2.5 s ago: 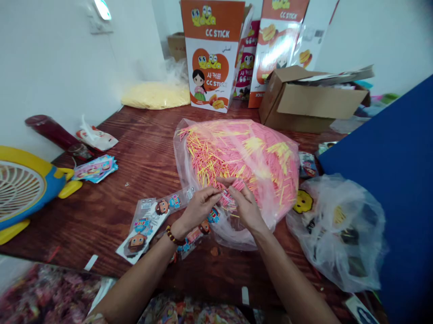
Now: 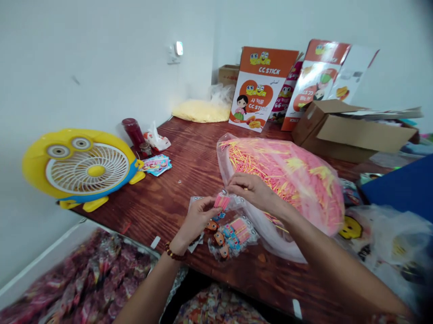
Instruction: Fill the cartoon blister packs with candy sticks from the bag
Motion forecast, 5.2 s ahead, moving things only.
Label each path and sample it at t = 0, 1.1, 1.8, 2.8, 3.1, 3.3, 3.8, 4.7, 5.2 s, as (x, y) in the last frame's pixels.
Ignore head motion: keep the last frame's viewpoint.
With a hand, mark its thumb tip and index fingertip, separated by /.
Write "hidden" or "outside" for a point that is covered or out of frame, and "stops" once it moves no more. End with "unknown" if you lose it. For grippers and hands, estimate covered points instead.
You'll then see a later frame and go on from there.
clear cartoon blister pack: (219, 210) (256, 243) (283, 246) (296, 242) (287, 242) (279, 240) (260, 236) (253, 243) (224, 233)
bunch of pink and yellow candy sticks: (222, 202) (260, 230) (283, 235) (293, 232) (284, 232) (275, 230) (260, 230) (252, 229) (226, 221)
left hand: (225, 208)/(225, 206) (267, 239)/(267, 236) (300, 247)/(292, 249) (322, 250)/(310, 241) (313, 250)/(304, 240) (301, 247)/(294, 239) (275, 243)/(272, 235) (265, 239)/(264, 235) (239, 229)/(234, 223)
right hand: (227, 188)/(228, 196) (276, 227)/(274, 235) (311, 234)/(305, 237) (318, 235)/(321, 243) (306, 235)/(310, 243) (302, 231)/(301, 235) (278, 222)/(292, 233) (300, 200)/(300, 203) (292, 221)/(296, 224)

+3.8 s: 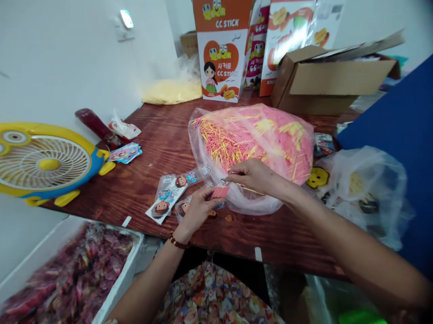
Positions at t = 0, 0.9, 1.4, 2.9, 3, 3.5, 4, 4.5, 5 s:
clear cartoon blister pack: (217, 197) (208, 205) (184, 199) (196, 202) stops
clear cartoon blister pack: (191, 177) (191, 177) (191, 177) (191, 177) (191, 177) (190, 179) (193, 176) (208, 192) (211, 194)
bunch of pink and yellow candy sticks: (220, 193) (214, 193) (189, 191) (206, 202) (206, 202) (206, 202) (206, 202) hidden hidden
left hand: (226, 199)/(227, 194) (215, 196)/(219, 195) (192, 193)/(191, 190) (194, 179)/(193, 175) (194, 180)/(192, 176) (190, 171)/(190, 172) (193, 170)/(192, 171) (209, 186)/(208, 186) (210, 186)/(210, 184)
right hand: (225, 178)/(239, 186) (238, 150)/(242, 154) (254, 179)/(258, 182) (253, 167)/(251, 169) (248, 168)/(247, 170) (238, 174)/(236, 174) (247, 161)/(250, 165) (243, 169)/(242, 172) (243, 171)/(243, 171)

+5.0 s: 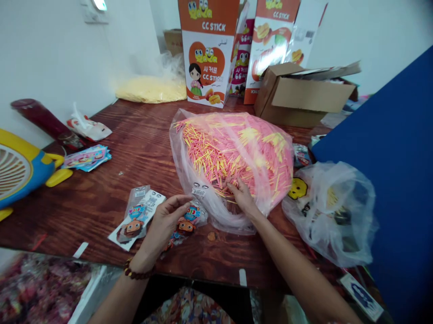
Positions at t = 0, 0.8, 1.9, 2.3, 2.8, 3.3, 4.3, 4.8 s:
clear cartoon blister pack: (191, 213) (200, 219) (202, 219) (205, 218) (204, 214) (201, 210) (186, 197) (185, 202)
bunch of pink and yellow candy sticks: (231, 188) (234, 187) (229, 184) (227, 183) (219, 191) (208, 200) (192, 186) (192, 191)
left hand: (191, 204)/(191, 200) (207, 202)/(203, 205) (208, 207)/(207, 217) (210, 206)/(210, 215) (208, 202)/(211, 203) (207, 199)/(209, 200) (187, 185)/(193, 188) (189, 188)/(194, 192)
right hand: (228, 183)/(227, 183) (231, 177)/(229, 178) (225, 181)/(224, 188) (233, 169)/(227, 174) (214, 185)/(206, 183) (211, 180)/(204, 179) (230, 146)/(230, 156) (200, 183)/(204, 190)

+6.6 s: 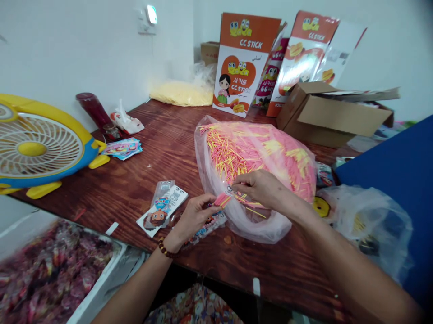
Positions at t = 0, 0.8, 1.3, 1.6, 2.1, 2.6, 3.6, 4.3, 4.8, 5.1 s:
clear cartoon blister pack: (216, 207) (222, 214) (222, 211) (218, 210) (215, 210) (200, 222) stops
bunch of pink and yellow candy sticks: (222, 200) (227, 206) (225, 202) (222, 201) (218, 201) (208, 213) stops
left hand: (223, 207)/(224, 207) (226, 207)/(224, 205) (223, 201)/(219, 200) (226, 208)/(223, 207) (224, 213)/(221, 208) (200, 215)/(200, 210) (172, 191)/(166, 184) (169, 190)/(157, 182) (164, 187)/(155, 178) unknown
right hand: (233, 188)/(235, 194) (255, 163)/(257, 172) (232, 193)/(237, 198) (227, 193)/(231, 200) (224, 197)/(229, 204) (218, 208)/(224, 217) (271, 197)/(269, 198) (269, 195)/(266, 196) (253, 185)/(257, 190) (255, 186)/(253, 186)

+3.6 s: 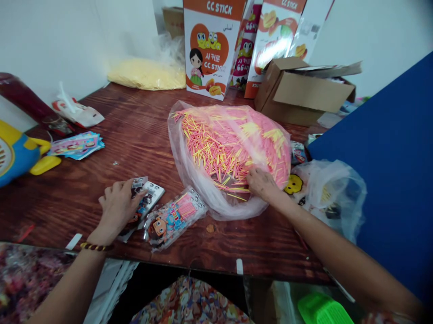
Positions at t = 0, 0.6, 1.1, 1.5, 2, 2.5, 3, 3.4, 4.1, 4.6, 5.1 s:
clear cartoon blister pack: (134, 205) (131, 205) (127, 204) (126, 202) (124, 198) (121, 191) (128, 190) (129, 189) (185, 200) (142, 190) (138, 186)
clear cartoon blister pack: hidden hidden hidden hidden (131, 215) (131, 215) (131, 215) (131, 215) (131, 215) (131, 215) (171, 202)
bunch of pink and yellow candy sticks: hidden hidden hidden hidden hidden hidden (234, 178) (235, 177) (216, 172) (211, 176) (198, 172)
left hand: (144, 189)/(137, 183) (140, 188)/(126, 182) (134, 186)/(123, 177) unknown
right hand: (250, 181)/(249, 181) (248, 178)/(246, 180) (231, 171)/(236, 175) (233, 172)/(232, 172) (230, 176)/(228, 174) (229, 171)/(230, 175) (229, 176)/(228, 172) (232, 170)/(231, 173) (211, 174)/(213, 179) (208, 178)/(209, 182) (194, 177)/(197, 182)

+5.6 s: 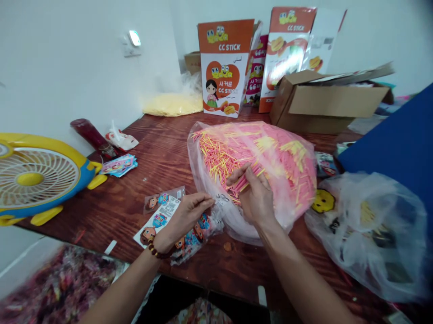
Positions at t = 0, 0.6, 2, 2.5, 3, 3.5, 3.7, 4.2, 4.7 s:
clear cartoon blister pack: (206, 219) (212, 216) (213, 207) (218, 209) (218, 213) (220, 212) (220, 211) (218, 212) (216, 208)
bunch of pink and yellow candy sticks: (239, 182) (226, 195) (218, 195) (222, 200) (222, 204) (224, 202) (225, 200) (224, 200) (220, 199)
yellow candy stick: hidden hidden (249, 211) (252, 179) (232, 182) (229, 191) (227, 192) (222, 199) (217, 198)
left hand: (215, 201)/(214, 211) (218, 199)/(220, 203) (219, 204)/(217, 205) (222, 209)/(221, 211) (223, 213)/(223, 212) (225, 211)/(223, 212) (226, 210)/(224, 211) (223, 208)/(221, 212) (225, 213)/(225, 210)
right hand: (247, 167)/(240, 171) (228, 184)/(221, 178) (257, 211)/(256, 215) (253, 177)/(251, 168) (234, 178)/(237, 170) (235, 184)/(237, 182) (235, 182)/(235, 180) (230, 191)/(226, 190) (228, 192)/(227, 189)

